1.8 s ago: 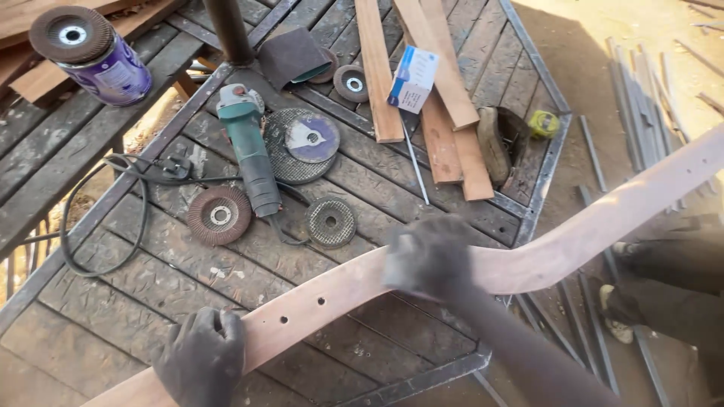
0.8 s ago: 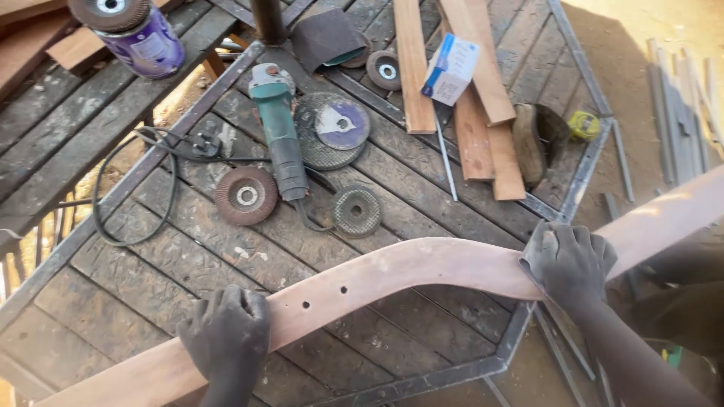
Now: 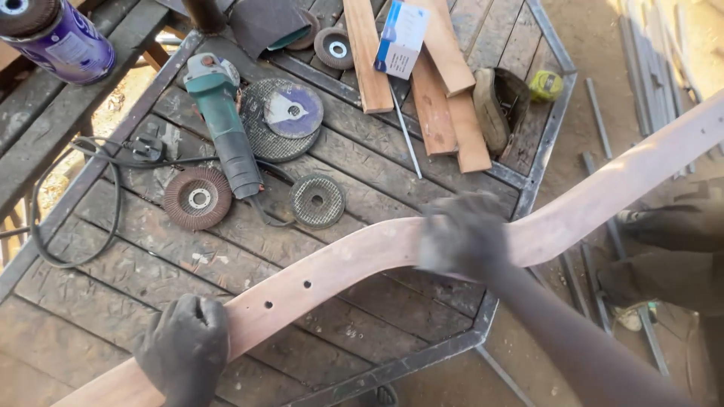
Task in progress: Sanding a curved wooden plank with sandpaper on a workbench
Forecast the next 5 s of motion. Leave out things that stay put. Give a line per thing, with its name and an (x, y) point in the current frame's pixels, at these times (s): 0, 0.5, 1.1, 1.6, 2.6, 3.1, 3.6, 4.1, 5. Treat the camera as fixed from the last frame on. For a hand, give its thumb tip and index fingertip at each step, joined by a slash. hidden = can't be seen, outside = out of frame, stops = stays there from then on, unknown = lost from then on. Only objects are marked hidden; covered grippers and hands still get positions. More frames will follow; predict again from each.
curved wooden plank: (464, 242) (350, 313) outside hidden outside outside outside outside outside
folded sandpaper sheet with purple backing: (445, 243) (311, 262) (404, 215) (256, 293) outside outside outside (187, 347) (228, 334)
left hand: (206, 299)/(208, 311) (203, 294)/(209, 311) (200, 295)/(203, 308) outside outside/(97, 390) outside outside outside outside
right hand: (429, 216)/(436, 210) (295, 244)/(302, 235) (387, 193)/(398, 186) (227, 282)/(243, 271) outside outside outside (172, 337)/(163, 318) (203, 336)/(211, 310)

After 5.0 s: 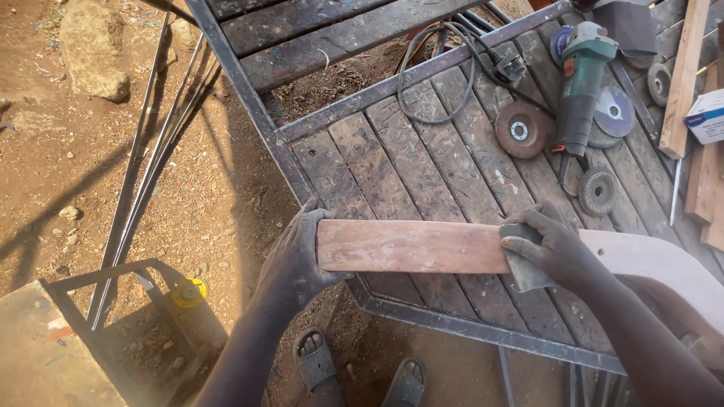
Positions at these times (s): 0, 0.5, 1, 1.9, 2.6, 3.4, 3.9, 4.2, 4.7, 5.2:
curved wooden plank: (699, 292) outside (681, 295) (661, 274) (641, 267) (631, 260) (643, 261) (635, 254) (660, 268) (699, 277)
folded sandpaper sheet with purple backing: (526, 256) (470, 252) (408, 258) (377, 250) (363, 269) (340, 252) (377, 262) (348, 232) (341, 261) (526, 228)
right hand: (500, 245)/(505, 228) (441, 247)/(451, 226) (390, 246)/(399, 223) (365, 248)/(374, 217) (343, 257)/(363, 216) (324, 250)/(341, 211) (357, 251)/(374, 215) (328, 221)/(352, 206) (341, 238)/(346, 207) (580, 226)/(579, 229)

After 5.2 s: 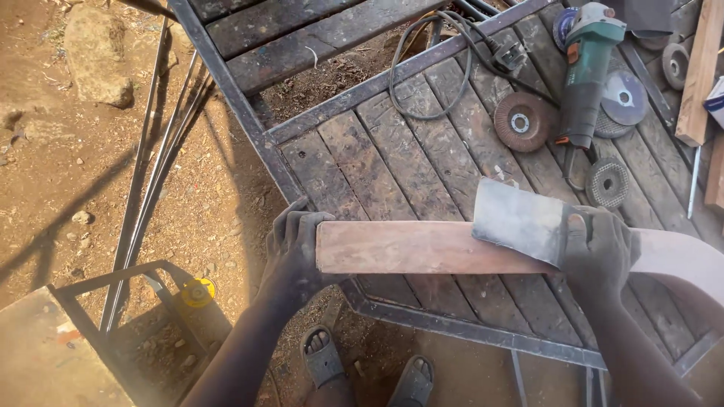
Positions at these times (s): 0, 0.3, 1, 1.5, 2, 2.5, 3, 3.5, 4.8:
curved wooden plank: (704, 271) outside outside outside outside outside outside outside outside
folded sandpaper sheet with purple backing: (523, 223) (491, 234) (562, 324) (681, 313) (606, 251) (575, 252) outside (711, 283) outside
left hand: (357, 277)/(329, 217) (335, 278)/(316, 213) (548, 324)/(533, 308) (581, 293)/(560, 288) (482, 212)/(459, 228) (476, 213)/(454, 226) stops
right hand: (578, 219)/(578, 222) (548, 228)/(553, 242) (590, 328)/(583, 274) (695, 326)/(670, 293) (588, 276)/(587, 253) (565, 282)/(558, 248) outside (675, 298)/(690, 272) outside

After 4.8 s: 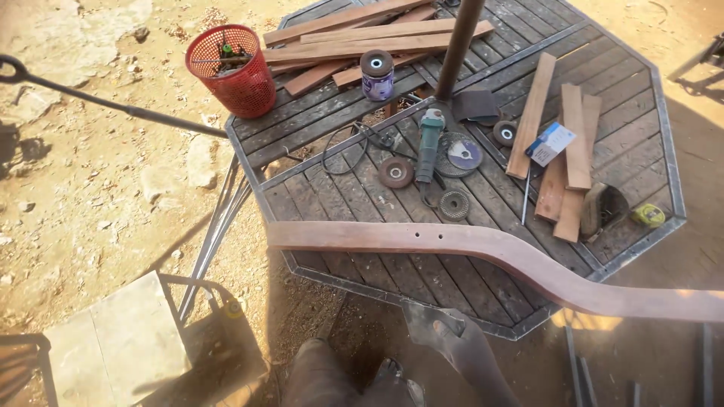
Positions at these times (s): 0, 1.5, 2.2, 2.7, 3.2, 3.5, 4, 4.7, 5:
curved wooden plank: (543, 271) (543, 271) (543, 271) (543, 271) (536, 272) (519, 230) (468, 211) (497, 219) (511, 228)
folded sandpaper sheet with purple backing: (430, 328) (460, 336) (389, 278) (383, 278) (363, 263) (384, 272) (390, 195) (361, 184) (386, 231)
right hand: (439, 324)/(429, 326) (474, 327)/(476, 341) (408, 267)/(407, 264) (381, 274)/(381, 266) (364, 264)/(367, 259) (375, 277)/(373, 280) (383, 205)/(392, 205) (350, 198)/(357, 186) (385, 228)/(379, 223)

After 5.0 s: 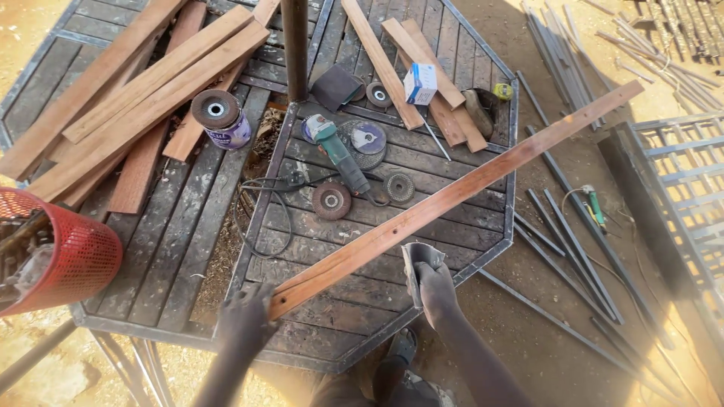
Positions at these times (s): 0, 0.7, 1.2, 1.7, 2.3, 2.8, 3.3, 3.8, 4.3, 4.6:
curved wooden plank: (481, 179) (473, 167) (452, 191) (442, 192) (436, 194) (428, 199) (430, 205) (435, 206) (436, 202) (429, 208)
folded sandpaper sheet with purple backing: (420, 269) (379, 297) (383, 237) (384, 238) (398, 230) (382, 231) (399, 286) (395, 282) (415, 220) (370, 223)
left hand: (279, 324)/(273, 286) (255, 339)/(237, 306) (248, 293)/(241, 295) (252, 291)/(245, 292) (248, 286)/(250, 298) (252, 290)/(251, 299) stops
right hand: (414, 267)/(409, 268) (391, 291)/(391, 288) (383, 265)/(383, 245) (388, 253)/(376, 227) (389, 248)/(384, 229) (391, 254)/(383, 237) (407, 291)/(426, 282) (397, 293)/(400, 258) (403, 252)/(411, 252) (395, 257)/(405, 256)

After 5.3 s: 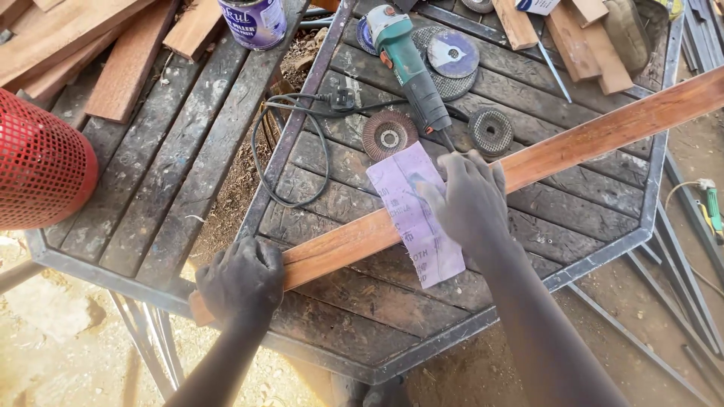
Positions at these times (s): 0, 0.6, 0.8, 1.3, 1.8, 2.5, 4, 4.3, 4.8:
curved wooden plank: (554, 154) (546, 154) (554, 151) (564, 150) (563, 148) (564, 147) (546, 152) (534, 152) (526, 165)
folded sandpaper sheet with purple backing: (416, 215) (444, 202) (446, 214) (447, 218) (478, 190) (371, 254) (488, 196) (371, 241) (352, 260)
left hand: (265, 243)/(261, 260) (264, 245)/(261, 258) (265, 243)/(260, 254) (264, 245)/(260, 262) (264, 243)/(258, 257) (268, 249)/(263, 263) (280, 260)/(257, 263) stops
right hand: (423, 189)/(440, 165) (478, 198)/(470, 205) (475, 244)/(464, 217) (457, 215)/(484, 207) (476, 207)/(471, 179) (362, 274)/(361, 247) (462, 202)/(466, 190) (352, 249)/(348, 235) (348, 277)/(336, 262)

